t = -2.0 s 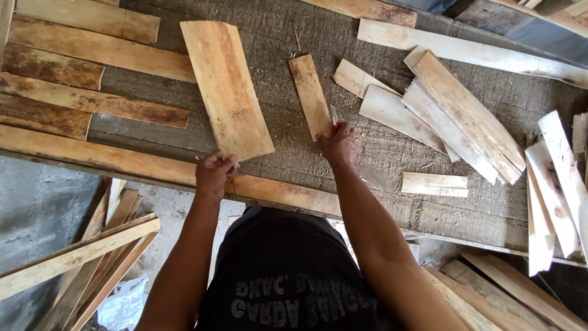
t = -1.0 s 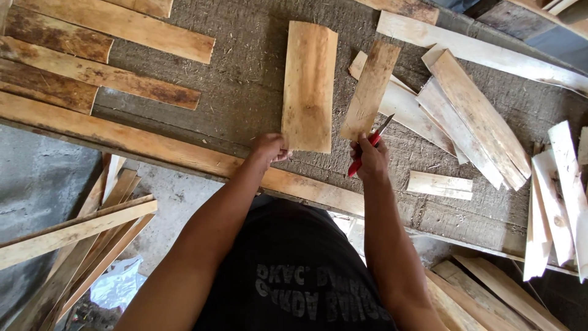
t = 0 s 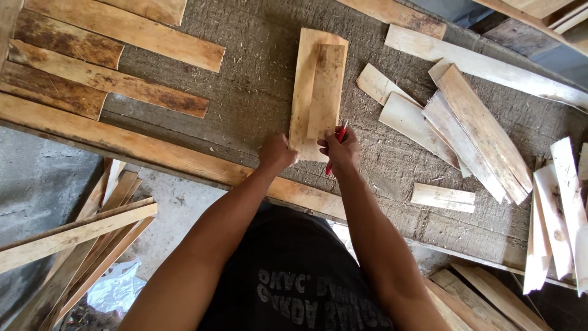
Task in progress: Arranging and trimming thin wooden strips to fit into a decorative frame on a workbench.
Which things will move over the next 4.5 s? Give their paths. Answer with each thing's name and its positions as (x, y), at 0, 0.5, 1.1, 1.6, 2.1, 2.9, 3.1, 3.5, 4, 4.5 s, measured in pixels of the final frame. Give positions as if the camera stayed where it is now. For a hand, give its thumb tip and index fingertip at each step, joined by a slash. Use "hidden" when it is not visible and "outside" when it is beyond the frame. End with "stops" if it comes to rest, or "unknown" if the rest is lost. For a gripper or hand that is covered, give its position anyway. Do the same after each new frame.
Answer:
wide wooden veneer sheet: (309, 94) (324, 79) (320, 74) (319, 74) (321, 78) (307, 88) (306, 87) (302, 85) (315, 65) (315, 65)
short narrow wooden strip: (326, 92) (307, 68) (303, 67) (304, 66) (304, 68) (340, 73) (336, 75) (325, 77) (307, 71) (306, 71)
red utility knife: (338, 143) (323, 113) (320, 109) (320, 109) (322, 111) (344, 125) (347, 125) (340, 123) (322, 114) (320, 110)
left hand: (295, 154)/(286, 149) (289, 86)/(289, 77) (300, 84)/(306, 52) (298, 83)/(305, 51) (293, 87)/(287, 71) (289, 103)/(286, 92) (283, 100)/(284, 91) (281, 98)/(282, 89) (309, 71)/(312, 49) (305, 74)/(312, 48)
right hand: (328, 129)/(332, 129) (311, 107)/(315, 109) (309, 102)/(312, 111) (309, 104)/(315, 109) (310, 105)/(314, 111) (333, 115)/(335, 117) (336, 116)/(338, 117) (329, 115)/(332, 115) (310, 108)/(313, 109) (307, 108)/(311, 108)

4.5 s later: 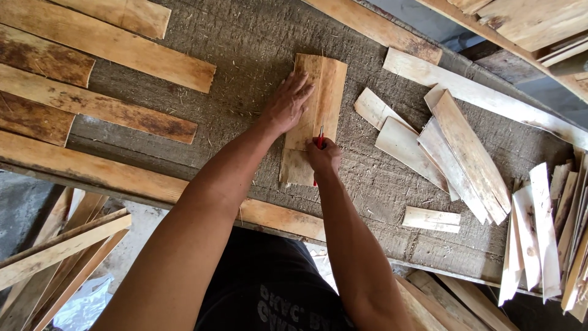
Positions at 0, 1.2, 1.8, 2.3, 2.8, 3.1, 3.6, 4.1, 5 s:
red utility knife: (321, 144) (320, 141) (322, 141) (341, 137) (339, 130) (333, 103) (325, 76) (322, 79) (324, 80)
left hand: (306, 105)/(315, 79) (294, 101)/(314, 78) (300, 116)/(312, 79) (300, 92)/(312, 74) (298, 107)/(305, 75) (297, 112)/(308, 77) (301, 123)/(309, 84) (304, 129)/(311, 80) (308, 130)/(312, 82)
right hand: (308, 142)/(310, 141) (307, 137)/(312, 139) (309, 139)/(313, 137) (337, 132)/(337, 132) (331, 134)/(345, 122) (335, 116)/(338, 95) (329, 98)/(329, 69) (323, 92)/(325, 71) (328, 90)/(327, 74)

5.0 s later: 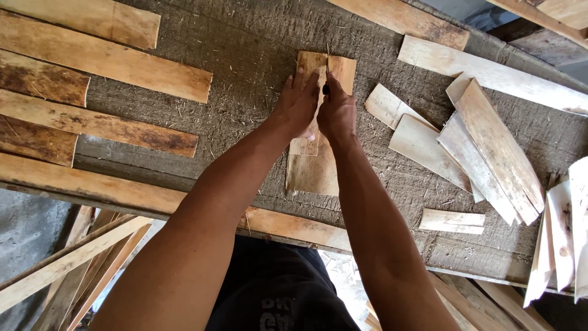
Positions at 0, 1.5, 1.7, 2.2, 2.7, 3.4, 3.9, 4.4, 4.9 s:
red utility knife: (327, 83) (325, 108) (324, 112) (323, 125) (323, 138) (323, 151) (322, 159) (320, 171) (320, 173)
right hand: (332, 94)/(330, 75) (330, 118)/(327, 100) (330, 121)/(327, 101) (330, 135)/(326, 114) (328, 147)/(326, 127) (328, 160)/(325, 141) (328, 170)/(326, 150) (325, 183)/(323, 163) (325, 185)/(324, 166)

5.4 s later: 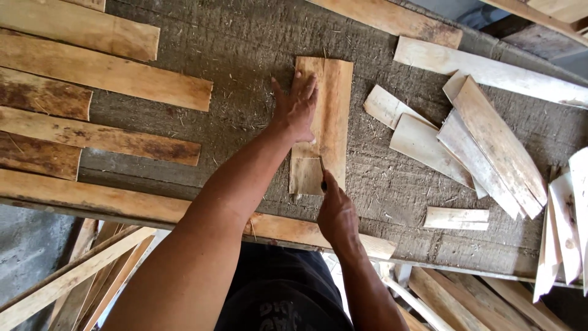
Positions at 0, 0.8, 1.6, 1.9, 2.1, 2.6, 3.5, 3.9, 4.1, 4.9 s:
wide wooden veneer sheet: (324, 126) (328, 117) (334, 114) stops
short narrow wooden strip: (309, 108) (308, 92) (310, 100) (310, 137) (311, 142) stops
red utility knife: (323, 179) (346, 158) (341, 120) (339, 154) stops
left hand: (313, 146)/(315, 83) (310, 128)/(299, 94) (294, 137)/(291, 131) (300, 167)/(298, 164) (301, 171)/(298, 168) (299, 175)/(294, 166) (299, 158)/(293, 153) (298, 156)/(294, 153) (297, 157)/(293, 152) (293, 146)/(291, 137)
right hand: (332, 194)/(329, 170) (332, 179)/(333, 158) (321, 141)/(324, 124) (325, 177)/(327, 157) (321, 182)/(328, 160) (311, 194)/(328, 157) stops

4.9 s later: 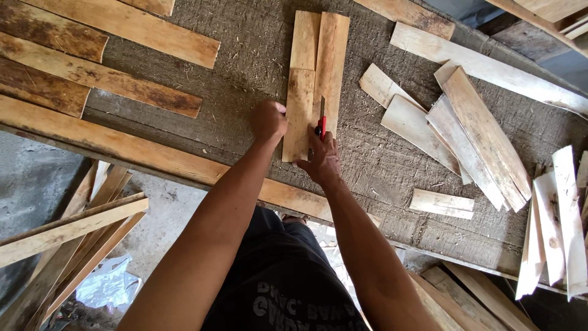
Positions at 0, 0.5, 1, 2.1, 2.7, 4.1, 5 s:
red utility knife: (322, 124) (322, 122) (322, 123) (323, 122) (327, 123) (334, 123) (320, 119)
left hand: (281, 119)/(280, 110) (283, 114)/(282, 102) (285, 109)/(280, 102) (283, 108)/(284, 86) (290, 102)/(288, 87) (304, 131)/(303, 102) (307, 148)/(312, 101)
right hand: (292, 167)/(313, 126) (293, 166)/(314, 125) (293, 166)/(313, 125) (294, 166)/(315, 124) (295, 166)/(317, 124) (323, 139)/(320, 130) (321, 144)/(326, 109)

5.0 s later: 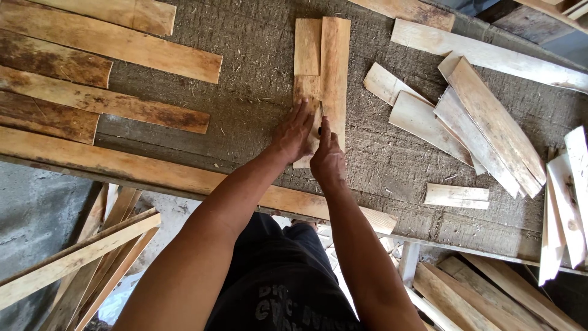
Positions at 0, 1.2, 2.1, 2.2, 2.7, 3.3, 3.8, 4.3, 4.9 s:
wide wooden veneer sheet: (323, 83) (323, 83) (323, 83) (323, 83) (323, 83) (323, 83) (332, 95) stops
short narrow wooden strip: (306, 120) (307, 119) (309, 118) (310, 119) (313, 122) (309, 128) stops
red utility knife: (322, 124) (322, 134) (325, 150) (325, 152) (327, 170) (360, 156) (365, 132) (373, 137) (328, 128)
left hand: (312, 154)/(313, 106) (310, 149)/(314, 109) (310, 128)/(316, 102) (307, 122)/(314, 101) (320, 144)/(318, 104) (313, 160)/(315, 116) (308, 158)/(322, 121) (312, 166)/(316, 119) (312, 160)/(315, 116)
right hand: (326, 149)/(328, 114) (330, 145)/(326, 127) (331, 164)/(328, 144) (332, 166)/(329, 147) (334, 184)/(331, 165) (353, 177)/(352, 153) (354, 150)/(358, 132) (357, 150)/(365, 136) (331, 142)/(334, 121)

